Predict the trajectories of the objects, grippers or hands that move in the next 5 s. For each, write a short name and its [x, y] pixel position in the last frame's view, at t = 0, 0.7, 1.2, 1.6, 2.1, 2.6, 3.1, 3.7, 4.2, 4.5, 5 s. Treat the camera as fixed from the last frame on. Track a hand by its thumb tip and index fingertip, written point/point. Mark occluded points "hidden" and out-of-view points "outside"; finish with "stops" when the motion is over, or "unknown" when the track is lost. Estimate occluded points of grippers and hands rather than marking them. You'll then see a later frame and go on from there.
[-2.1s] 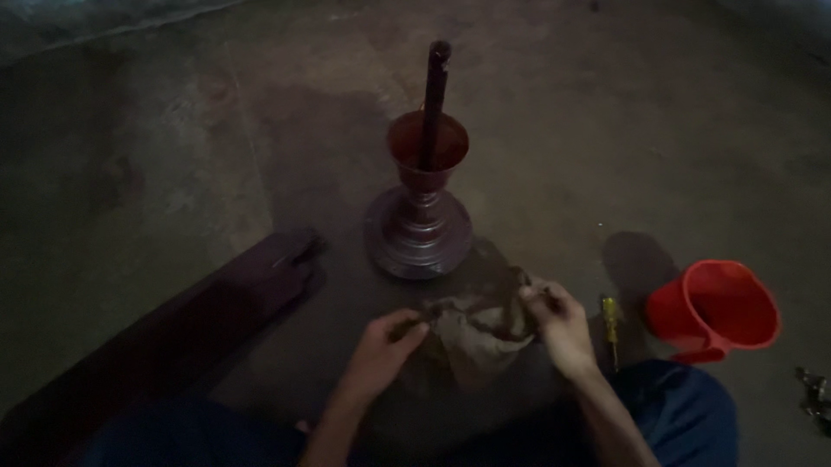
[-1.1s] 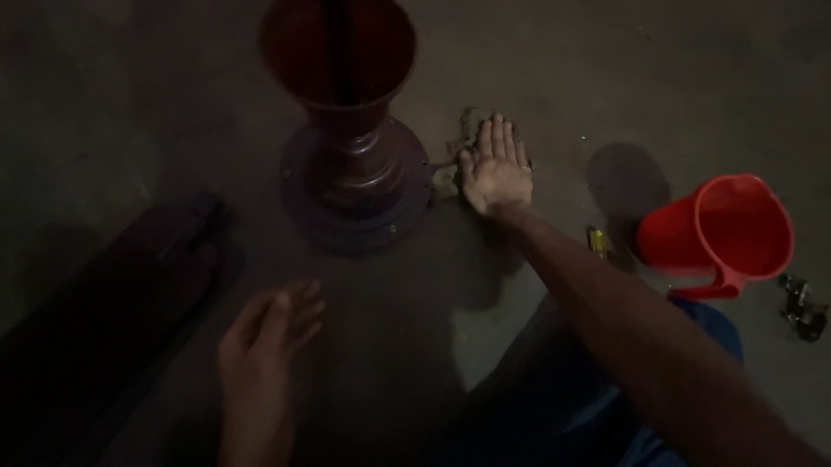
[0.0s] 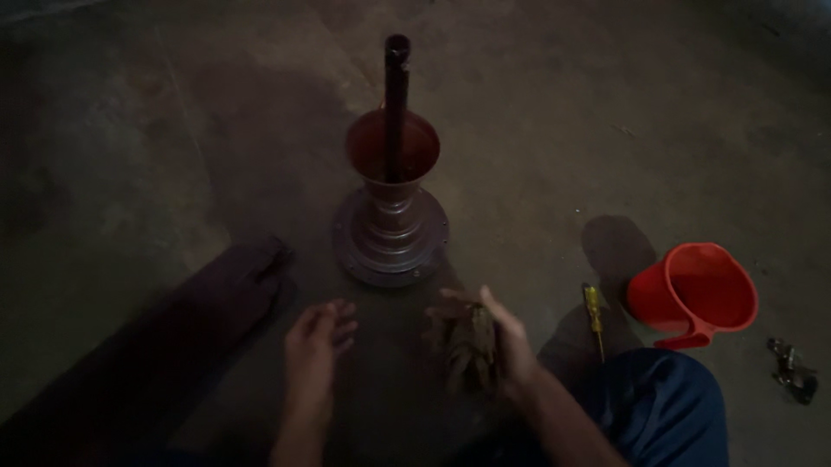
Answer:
dirty brown cloth rag: [465, 344] [549, 304] [642, 272] [646, 266] [669, 275] hidden hidden hidden hidden [658, 273] [636, 260]
left hand: [327, 306]/[341, 303] [364, 313]/[373, 315] [350, 313]/[357, 316] [352, 311]/[356, 317] [364, 305]/[368, 311] [361, 311]/[366, 317] [358, 310]/[363, 314] [355, 309]/[358, 315] stops
right hand: [487, 291]/[441, 306] [593, 274]/[572, 264] [666, 271]/[667, 259] [647, 286]/[648, 279] [676, 274]/[667, 264] [647, 294]/[641, 289] [647, 290]/[652, 289] [646, 288]/[650, 284] [640, 284]/[642, 279] [667, 279]/[660, 275] [646, 286]/[639, 274]

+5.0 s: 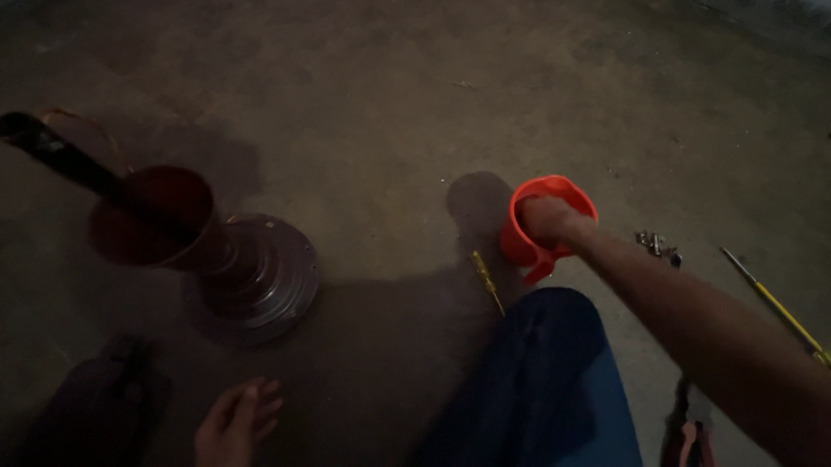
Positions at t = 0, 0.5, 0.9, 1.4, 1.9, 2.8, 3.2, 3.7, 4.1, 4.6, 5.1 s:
dirty brown cloth rag: [523, 214] [549, 221] [540, 228] [531, 226] [532, 222] [535, 214] [520, 217] [524, 218] [531, 203] [555, 188] [368, 334]
left hand: [251, 384]/[262, 385] [254, 385]/[263, 383] [254, 384]/[258, 389] [253, 386]/[258, 388] [257, 385]/[261, 390] [255, 381]/[261, 383] [254, 382]/[262, 383] [252, 385]/[262, 382] [250, 380]/[261, 379] [244, 377]/[257, 374] [307, 387]/[312, 375]
right hand: [538, 236]/[531, 226] [544, 207]/[528, 207] [526, 226]/[531, 227] [525, 223]/[523, 221] [525, 229]/[531, 221] [531, 217]/[520, 208] [515, 214]/[529, 224] [523, 219]/[529, 219] [523, 199]/[535, 211] [542, 165]/[540, 186] [373, 351]/[355, 316]

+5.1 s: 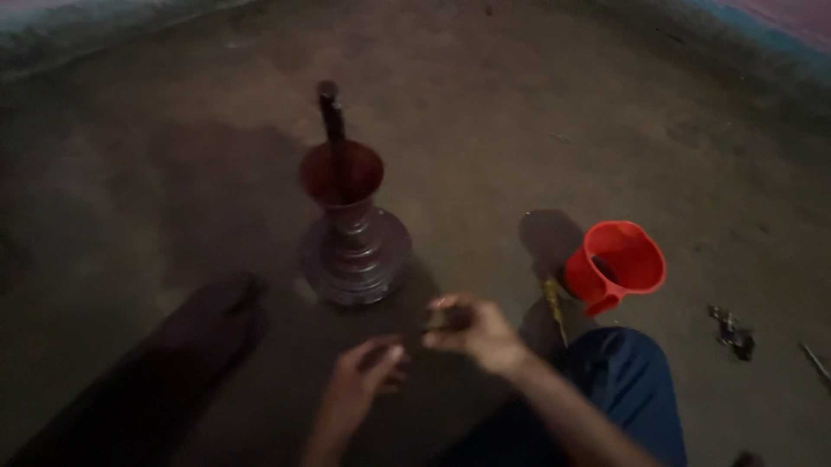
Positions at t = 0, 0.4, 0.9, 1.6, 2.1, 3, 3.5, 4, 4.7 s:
dirty brown cloth rag: [449, 319] [408, 367] [395, 370] [408, 277] [399, 272] [415, 245] [414, 241] [426, 266] [423, 282]
maroon ceiling fan motor with downrod: [353, 237] [353, 237] [353, 237] [351, 246] [336, 241] [349, 240] stops
left hand: [389, 350]/[391, 344] [380, 348]/[384, 361] [379, 342]/[385, 350] [319, 281]/[304, 287] [321, 287]/[313, 280] [315, 285]/[310, 275] [318, 289]/[304, 268] [321, 291]/[304, 278] [314, 289]/[298, 272]
right hand: [451, 335]/[442, 302] [426, 347]/[432, 337] [415, 360]/[410, 349] [400, 274]/[408, 267] [388, 271]/[395, 265] [411, 232]/[407, 229] [411, 232]/[409, 228] [422, 282]/[418, 271] [410, 288]/[413, 283]

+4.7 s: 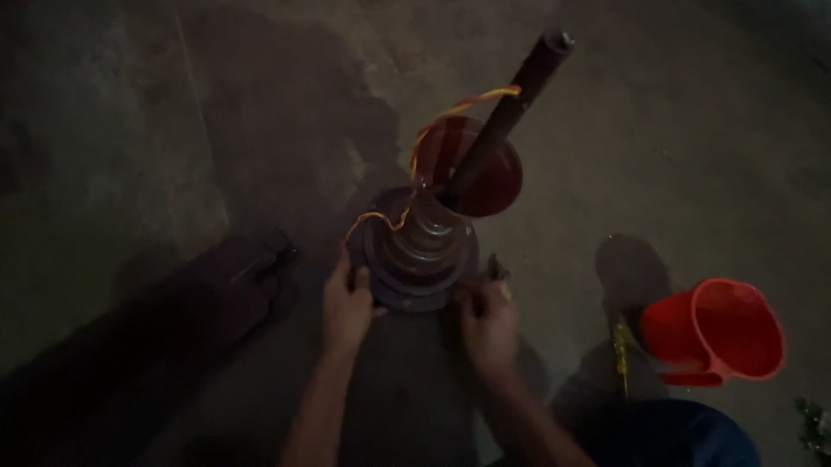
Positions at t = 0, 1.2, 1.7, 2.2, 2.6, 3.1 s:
dirty brown cloth rag: [486, 288] [482, 300] [484, 298] [433, 331] [496, 304] [491, 256]
maroon ceiling fan motor with downrod: [428, 231] [420, 245] [419, 246] [416, 250] [416, 251] [432, 247]
left hand: [362, 273]/[344, 247] [388, 307]/[358, 293] [373, 278]/[355, 266] [384, 296]/[373, 279] [387, 296]/[349, 269] [363, 264]/[350, 260]
right hand: [470, 292]/[473, 286] [466, 302]/[473, 295] [469, 299]/[469, 292] [414, 340]/[415, 328] [490, 321]/[481, 301] [479, 248]/[483, 241]

